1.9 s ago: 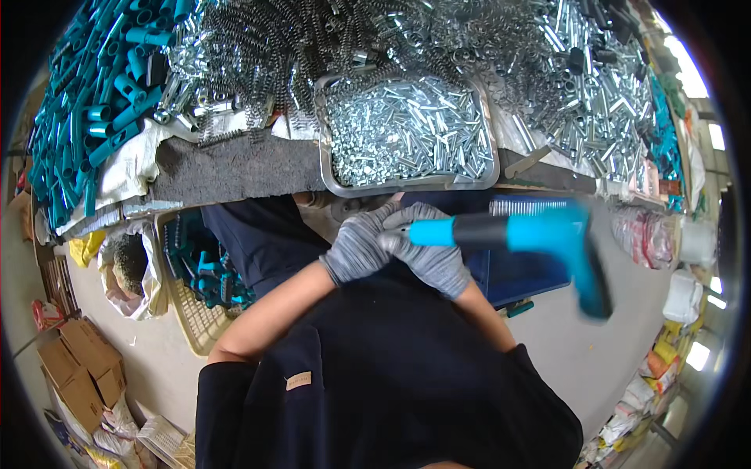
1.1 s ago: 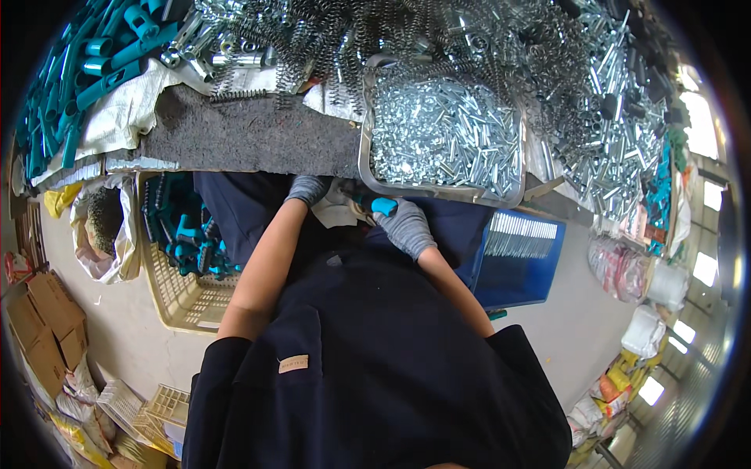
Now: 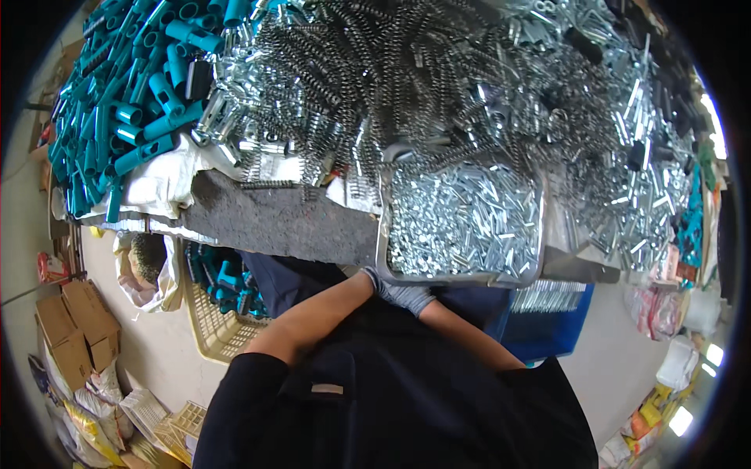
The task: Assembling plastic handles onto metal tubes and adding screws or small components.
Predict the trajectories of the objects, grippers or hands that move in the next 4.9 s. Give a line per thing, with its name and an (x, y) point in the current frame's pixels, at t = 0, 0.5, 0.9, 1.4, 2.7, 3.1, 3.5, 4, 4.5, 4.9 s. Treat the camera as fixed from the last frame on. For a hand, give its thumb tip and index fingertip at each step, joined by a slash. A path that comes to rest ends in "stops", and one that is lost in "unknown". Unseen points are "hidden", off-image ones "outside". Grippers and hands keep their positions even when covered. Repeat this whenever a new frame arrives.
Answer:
teal and black pistol-grip tool: (378, 277) (381, 293) (384, 309) (181, 383) (189, 278) (196, 260) hidden hidden hidden hidden
slotted silver inner tube: hidden hidden hidden hidden hidden hidden hidden hidden (582, 233) (475, 273)
left hand: (397, 248)/(411, 240) (406, 250)/(413, 233) (401, 311)/(388, 295) (198, 368)/(183, 335) (208, 251)/(200, 240) (251, 274)/(245, 272) (231, 250)/(214, 241) (284, 170)/(249, 148) (297, 166)/(268, 148) (305, 171)/(280, 151)
right hand: (376, 278)/(382, 254) (376, 266)/(377, 252) (414, 258)/(401, 257) (400, 250)/(390, 243) (421, 288)/(415, 275) (412, 257)/(404, 251) (401, 310)/(390, 302) (566, 271)/(563, 257) (577, 244)/(588, 241) (474, 296)/(487, 274)

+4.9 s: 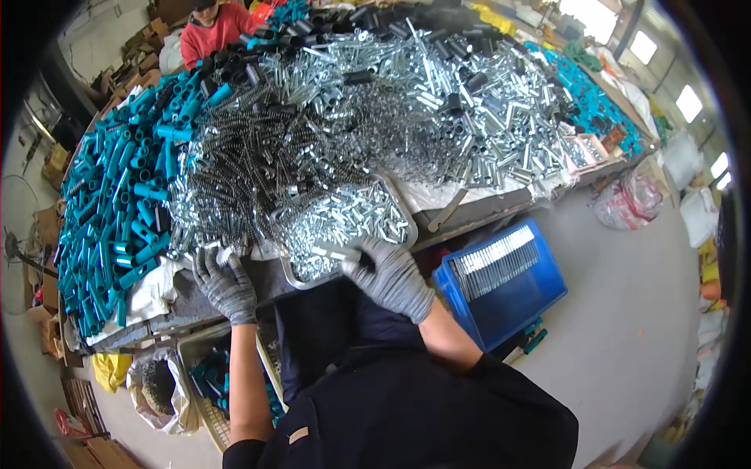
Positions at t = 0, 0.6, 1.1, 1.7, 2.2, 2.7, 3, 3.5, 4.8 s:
wide silver metal tube: (221, 254) (273, 268) (248, 263) (255, 246) (332, 299) (306, 269) (339, 296) (251, 257) (240, 250)
slotted silver inner tube: (337, 252) (333, 208) hidden hidden (342, 278) (337, 276) (349, 286) (252, 244) (240, 238)
thin silver metal rod: hidden hidden hidden (345, 131) (352, 256) hidden hidden hidden hidden
left hand: (230, 256)/(213, 250) (283, 262)/(272, 257) (261, 254)/(255, 255) (263, 243)/(255, 239) (335, 309)/(336, 295) (314, 275)/(299, 250) (337, 305)/(333, 276) (246, 266)/(258, 273) (235, 257)/(247, 258)
right hand: (344, 265)/(352, 251) (315, 220)/(316, 195) (309, 103)/(304, 94) (317, 176)/(330, 164) (349, 260)/(335, 251) (344, 283)/(338, 274) (349, 277)/(349, 277) (418, 173)/(417, 165) (470, 274)/(468, 279)

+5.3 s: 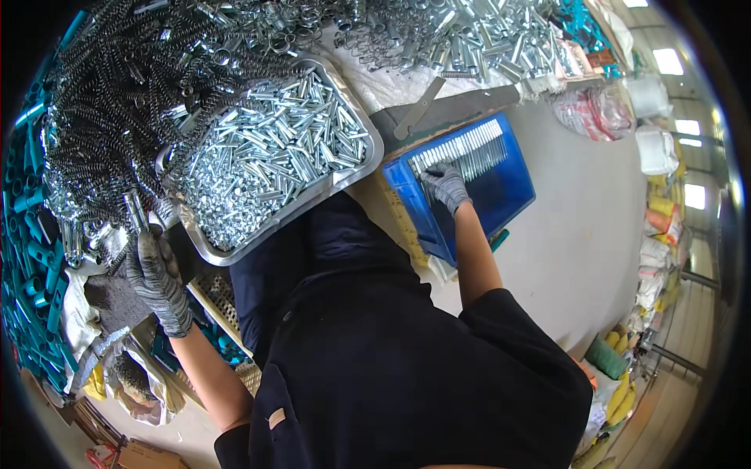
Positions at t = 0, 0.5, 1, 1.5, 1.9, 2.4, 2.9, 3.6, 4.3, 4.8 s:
wide silver metal tube: (140, 220) (160, 191) (285, 256) (259, 270) (269, 271) (259, 272) (260, 273) (247, 266) (181, 245) (180, 241)
slotted silver inner tube: (133, 203) (156, 172) (300, 217) (265, 239) (284, 234) (274, 245) (278, 242) (264, 238) (185, 221) hidden
silver metal plunger with hole: hidden (459, 179) (366, 211) (298, 232) (303, 222) (357, 177) (298, 213) (268, 222) (187, 201) hidden
left hand: (139, 235)/(154, 230) (161, 206)/(171, 204) (317, 266)/(300, 253) (283, 278)/(273, 257) (288, 278)/(273, 263) (259, 292)/(258, 280) (267, 287)/(259, 270) (249, 287)/(245, 273) (182, 252)/(184, 244) (181, 239)/(182, 230)
right hand: (419, 176)/(422, 173) (452, 173)/(451, 172) (376, 196)/(358, 189) (285, 255)/(286, 228) (294, 247)/(296, 195) (378, 162)/(386, 135) (306, 201)/(301, 187) (257, 225)/(248, 211) (162, 58)/(181, 45) (65, 242)/(58, 228)

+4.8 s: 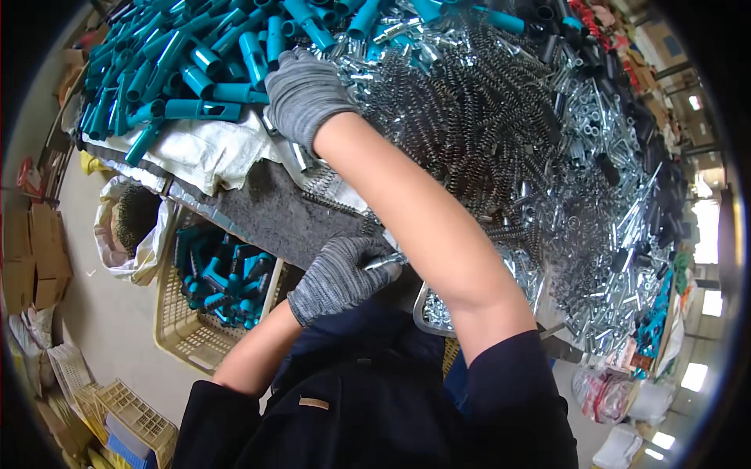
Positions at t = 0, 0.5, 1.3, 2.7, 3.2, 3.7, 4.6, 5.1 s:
wide silver metal tube: (385, 263) (380, 263) (429, 343) hidden hidden (446, 348) (465, 377) (468, 377)
teal slotted plastic sleeve: (246, 94) (371, 111) (478, 350) (460, 305) (472, 309) (500, 333) (490, 317) (484, 316)
left hand: (395, 268)/(389, 256) (389, 263)/(383, 255) (446, 334)/(431, 337) (445, 326)/(443, 293) (456, 328)/(459, 292) (481, 353)/(472, 321) (487, 309)/(477, 299) (479, 302)/(467, 298)
right hand: (275, 100)/(284, 81) (389, 140)/(411, 95) (507, 343)/(487, 338) (490, 324)/(494, 317) (470, 321)/(481, 319) (508, 344)/(487, 304) (505, 321)/(479, 307) (487, 331)/(479, 295)

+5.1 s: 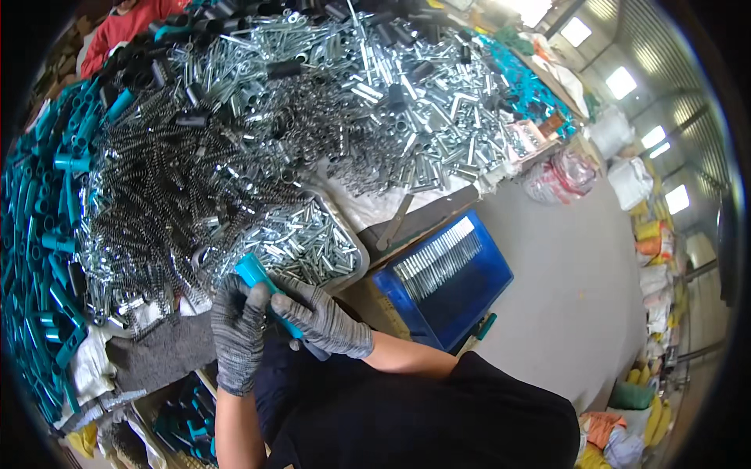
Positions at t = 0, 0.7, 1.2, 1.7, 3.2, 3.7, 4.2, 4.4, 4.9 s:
wide silver metal tube: (333, 339) (343, 333) (337, 346) (317, 305) (371, 311) (353, 352) (358, 381) (355, 381) (354, 351)
teal slotted plastic sleeve: (269, 293) (294, 274) (289, 294) (310, 235) (360, 244) (319, 297) (321, 362) (323, 359) (325, 314)
black plastic grip sleeve: (191, 120) (191, 120) (191, 120) (191, 120) (213, 98) (246, 275) (303, 347) (305, 343) (308, 279)
left hand: (258, 287)/(255, 292) (254, 283)/(245, 278) (287, 309)/(274, 309) (339, 310)/(332, 289) (225, 96)/(206, 94) (214, 252)/(241, 265) (291, 326)/(286, 321) (301, 328)/(301, 305) (181, 166)/(177, 155)
right hand: (279, 301)/(266, 278) (310, 256)/(275, 271) (306, 270)/(268, 295) (324, 236)/(294, 236) (374, 240)/(346, 246) (330, 297)/(306, 306) (319, 337)/(310, 371) (309, 330)/(301, 362) (309, 294)/(305, 310)

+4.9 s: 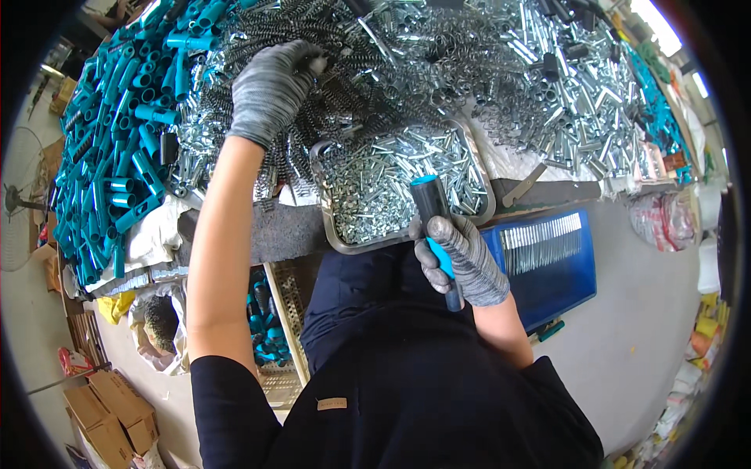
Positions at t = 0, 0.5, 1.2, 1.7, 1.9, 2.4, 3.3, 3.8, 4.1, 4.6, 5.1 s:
wide silver metal tube: (453, 297) (449, 288) (442, 293) hidden hidden hidden hidden hidden (450, 360) (473, 316) hidden
teal slotted plastic sleeve: (439, 247) (435, 239) (424, 244) (404, 232) (405, 230) (406, 232) (409, 251) (408, 272) (419, 327) (445, 284) (413, 306)
black plastic grip sleeve: (431, 206) (428, 200) (423, 213) (412, 202) (412, 203) (412, 206) (395, 234) (387, 246) (390, 282) (423, 242) (387, 291)
dark coil spring: hidden (294, 14) (407, 175) hidden hidden hidden hidden hidden hidden hidden hidden
teal pistol-grip handle: hidden hidden hidden hidden hidden hidden (293, 133) (348, 168) (305, 194) (351, 201) (323, 249)
left hand: (320, 59)/(315, 49) (300, 18)/(296, 14) (402, 166)/(395, 151) (345, 126)/(348, 99) (165, 34)/(158, 44) (160, 40)/(136, 60) (283, 102)/(303, 88) (367, 173)/(335, 115) (376, 209)/(344, 194) (270, 131)/(369, 141) (335, 124)/(381, 130)
right hand: (434, 220)/(417, 237) (431, 210)/(413, 229) (413, 235)/(409, 237) (399, 220)/(393, 219) (405, 219)/(397, 221) (403, 223)/(396, 226) (383, 268)/(392, 245) (377, 280)/(399, 258) (410, 311)/(390, 324) (439, 264)/(425, 279) (393, 319)/(396, 321)

